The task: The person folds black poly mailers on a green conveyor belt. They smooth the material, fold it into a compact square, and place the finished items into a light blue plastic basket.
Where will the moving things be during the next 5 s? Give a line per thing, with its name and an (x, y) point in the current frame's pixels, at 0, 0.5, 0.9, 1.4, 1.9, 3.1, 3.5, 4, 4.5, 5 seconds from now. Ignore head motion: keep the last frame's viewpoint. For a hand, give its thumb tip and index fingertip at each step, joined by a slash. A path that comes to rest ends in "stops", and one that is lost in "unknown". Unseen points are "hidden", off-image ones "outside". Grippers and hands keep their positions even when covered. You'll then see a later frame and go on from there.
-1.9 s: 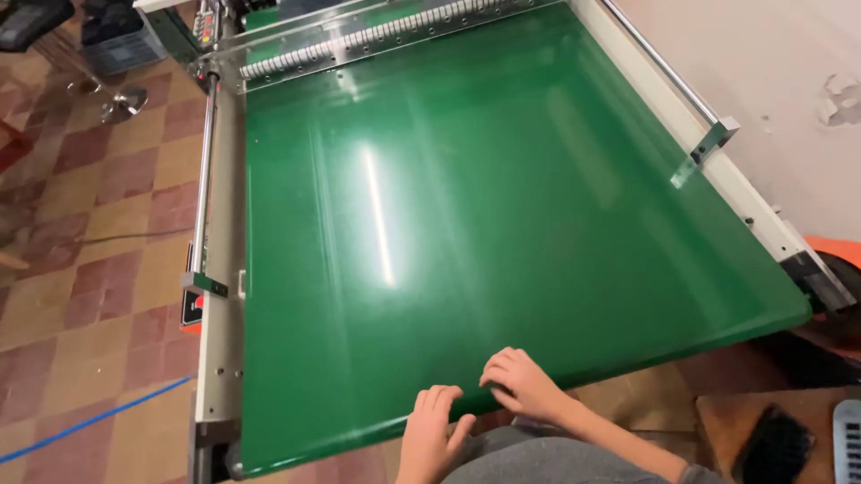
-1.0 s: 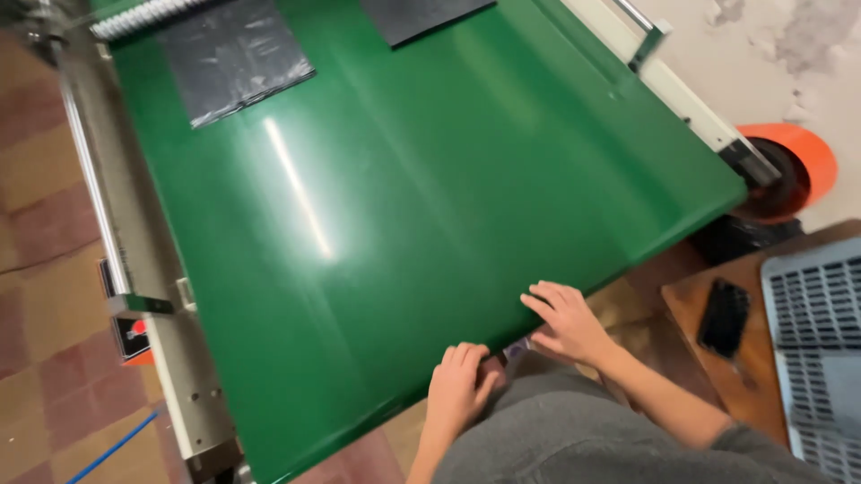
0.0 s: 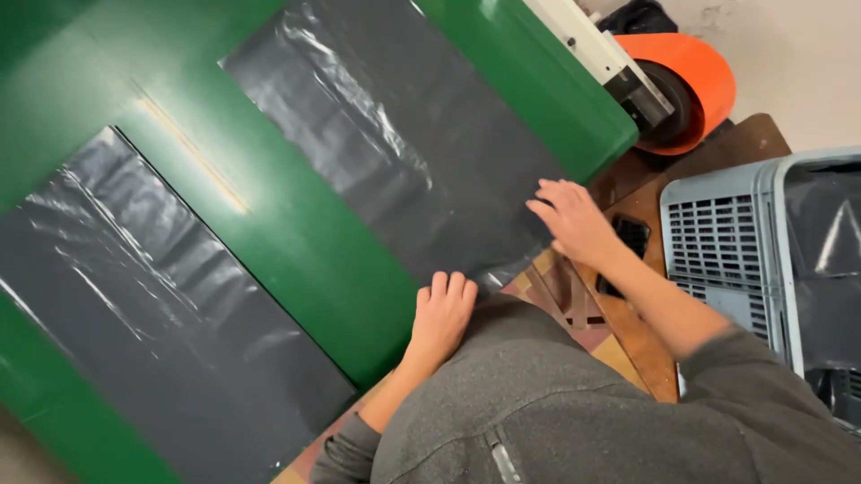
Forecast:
black poly mailer: (397, 141) (405, 154) (410, 164) (420, 162) (430, 179) (466, 201) (474, 201) stops
black poly mailer: (161, 323) (161, 323) (161, 323) (161, 323) (161, 323) (161, 323) (161, 323) (188, 344) (219, 342) (259, 300)
left hand: (464, 304)/(462, 292) (337, 192)/(335, 195) (293, 135)/(277, 132) (308, 171)/(360, 144) (366, 201)/(327, 183) (420, 199)/(423, 217) (394, 286)/(365, 278) outside outside (77, 328)/(63, 320)
right hand: (555, 230)/(533, 204) (453, 76)/(444, 67) (376, 72)/(365, 42) (414, 82)/(406, 71) (468, 200)/(463, 173) (503, 213)/(493, 206) (474, 275)/(481, 259) outside/(244, 477) (303, 425)/(294, 419) (177, 250)/(164, 234)

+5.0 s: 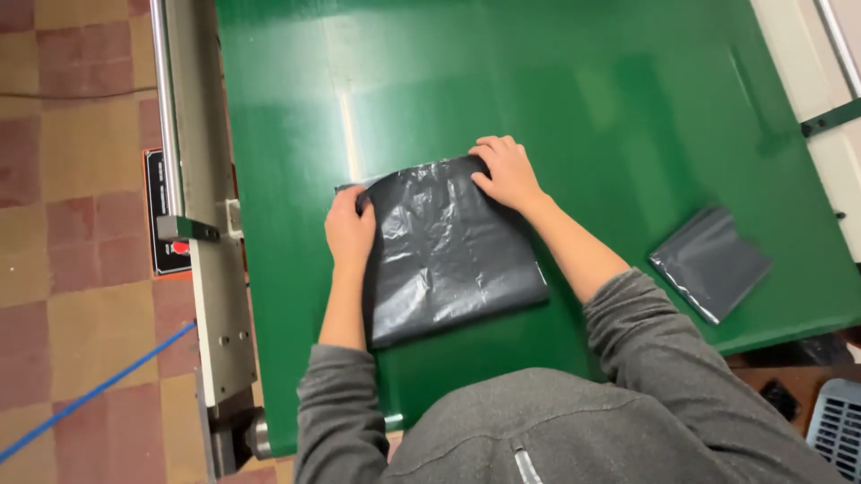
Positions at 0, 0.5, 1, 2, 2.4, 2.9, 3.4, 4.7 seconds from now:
black poly mailer: (710, 263) (710, 263) (710, 263) (710, 263) (710, 263) (682, 237) (799, 345) hidden
black poly mailer: (448, 251) (447, 274) (434, 268) (526, 265) (707, 243) (677, 231) (723, 311) hidden
left hand: (365, 200)/(359, 188) (344, 250)/(394, 238) (403, 340)/(379, 315) (537, 259)/(523, 252) (746, 237)/(725, 221) (723, 221)/(705, 197) outside (812, 445)/(814, 420)
right hand: (473, 173)/(473, 154) (499, 226)/(491, 210) (507, 304)/(495, 295) (569, 290)/(566, 275) (781, 278)/(827, 250) (769, 266)/(806, 241) outside outside

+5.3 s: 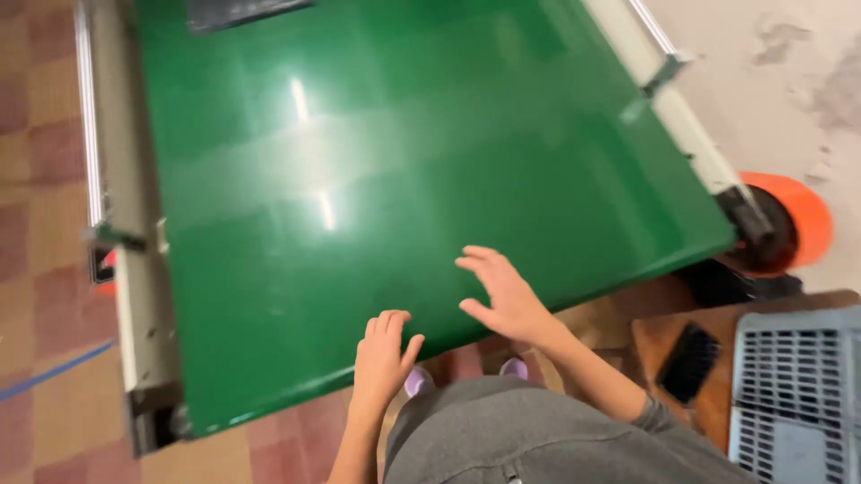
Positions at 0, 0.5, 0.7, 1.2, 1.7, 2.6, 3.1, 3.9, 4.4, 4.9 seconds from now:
black poly mailer: (246, 11) (246, 11) (246, 11) (235, 251) (269, 236) (241, 260) (260, 267) (359, 263) (359, 294) (359, 294)
black poly mailer: hidden (530, 198) (530, 198) (530, 198) (530, 198) (530, 198) (530, 198) (530, 198) (549, 197) (542, 194)
left hand: (420, 338)/(406, 317) (309, 372)/(288, 341) (305, 381)/(276, 339) (248, 411)/(233, 378) (180, 240)/(179, 229) (143, 256)/(218, 241) (218, 329)/(207, 319) (321, 260)/(304, 265) (538, 324)/(564, 305) (499, 194)/(500, 189)
right hand: (466, 303)/(464, 259) (352, 337)/(333, 298) (347, 349)/(327, 303) (359, 380)/(340, 362) (329, 200)/(326, 188) (310, 252)/(301, 252) (316, 296)/(300, 282) (419, 294)/(401, 299) (579, 334)/(577, 303) (650, 194)/(653, 180)

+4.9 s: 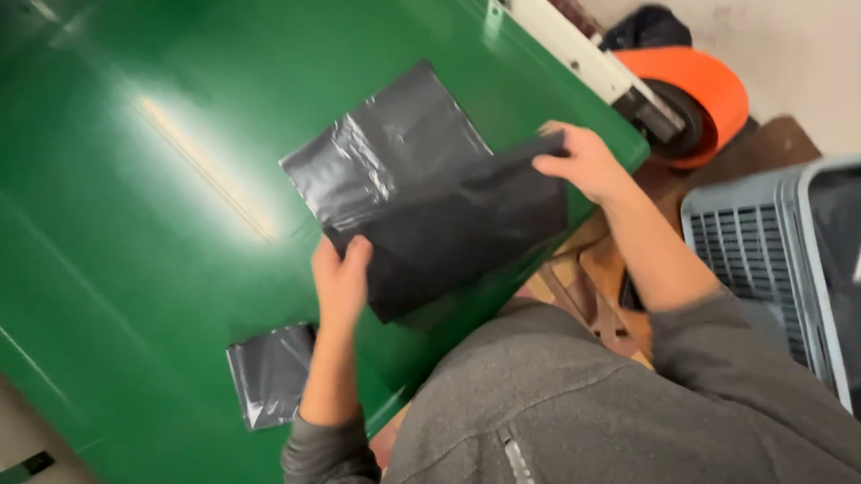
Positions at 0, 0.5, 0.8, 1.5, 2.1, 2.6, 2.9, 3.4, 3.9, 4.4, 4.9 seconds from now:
black poly mailer: (272, 376) (272, 376) (272, 376) (272, 376) (272, 376) (272, 376) (272, 376) (250, 367) (335, 428) (630, 416) (739, 374)
black poly mailer: (424, 202) (414, 176) (409, 177) (432, 188) (460, 216) (431, 288) (233, 382) (218, 385) (340, 442) (683, 440) (771, 385)
left hand: (360, 238)/(360, 232) (318, 156)/(281, 143) (339, 186)/(370, 175) (401, 263)/(394, 253) (420, 207)/(415, 225) (396, 338)/(380, 329) (189, 411)/(161, 409) (197, 378)/(164, 376) (333, 448)/(323, 441) outside/(745, 464) (743, 441)/(776, 426)
right hand: (539, 167)/(539, 149) (418, 79)/(411, 52) (427, 99)/(424, 87) (468, 232)/(450, 214) (498, 232)/(480, 223) (435, 289)/(432, 244) (277, 389)/(267, 365) (238, 394)/(227, 340) (363, 447)/(345, 419) (729, 480)/(738, 439) (785, 407)/(795, 409)

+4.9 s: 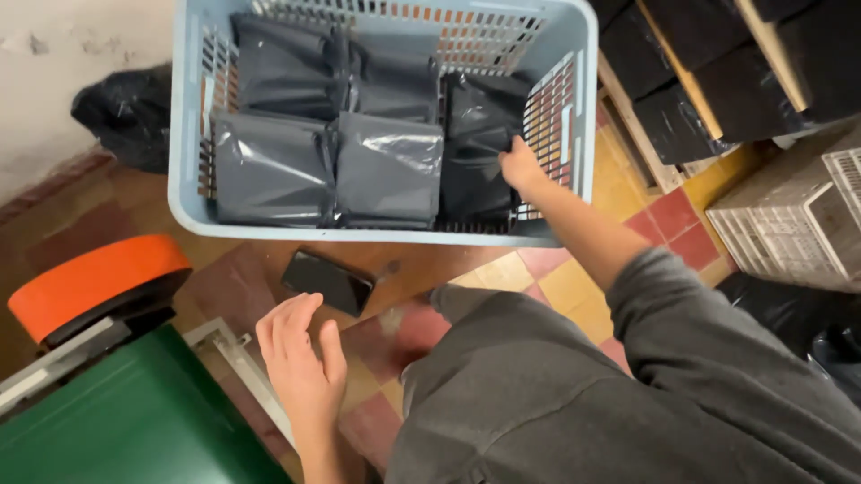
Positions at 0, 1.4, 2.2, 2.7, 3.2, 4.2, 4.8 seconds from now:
black poly mailer: (482, 142) (534, 175) hidden hidden hidden hidden hidden
left hand: (334, 318)/(316, 296) outside outside outside outside outside outside
right hand: (500, 147)/(508, 139) (423, 111)/(431, 104) outside outside outside outside outside

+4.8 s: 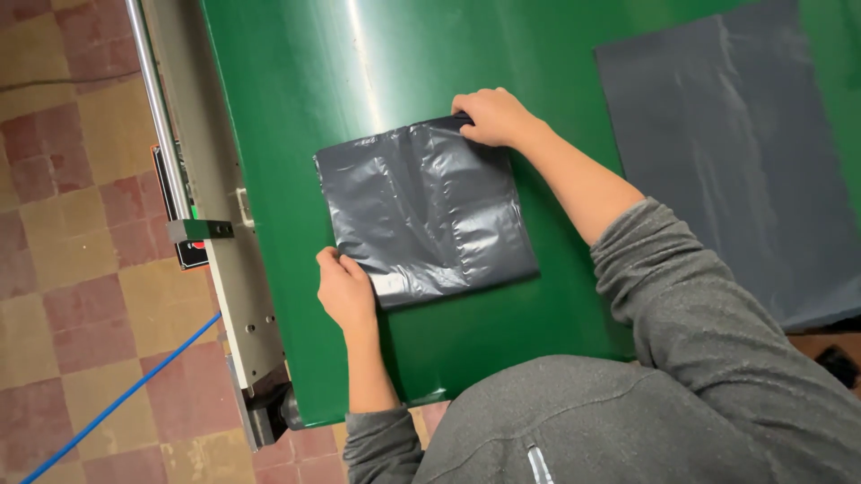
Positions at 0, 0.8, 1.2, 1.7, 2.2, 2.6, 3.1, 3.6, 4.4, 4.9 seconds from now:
black poly mailer: (426, 212) (434, 305) (422, 293) (483, 324) (539, 294) (625, 363) stops
black poly mailer: (733, 161) (733, 161) (733, 161) (733, 161) (733, 161) (733, 161) (699, 215) (675, 204) (690, 225) (710, 220)
left hand: (345, 256)/(334, 251) (371, 290)/(338, 271) (402, 332)/(353, 292) (454, 321)/(455, 333) (510, 276)/(477, 278) (743, 410)/(788, 395) (802, 376)/(805, 372) (692, 176)/(675, 179) (650, 249)/(687, 227) (741, 325)/(737, 319)
right hand: (466, 131)/(459, 117) (463, 341)/(454, 315) (449, 283)/(457, 224) (491, 372)/(470, 361) (600, 330)/(581, 327) (757, 382)/(754, 358) outside outside outside outside

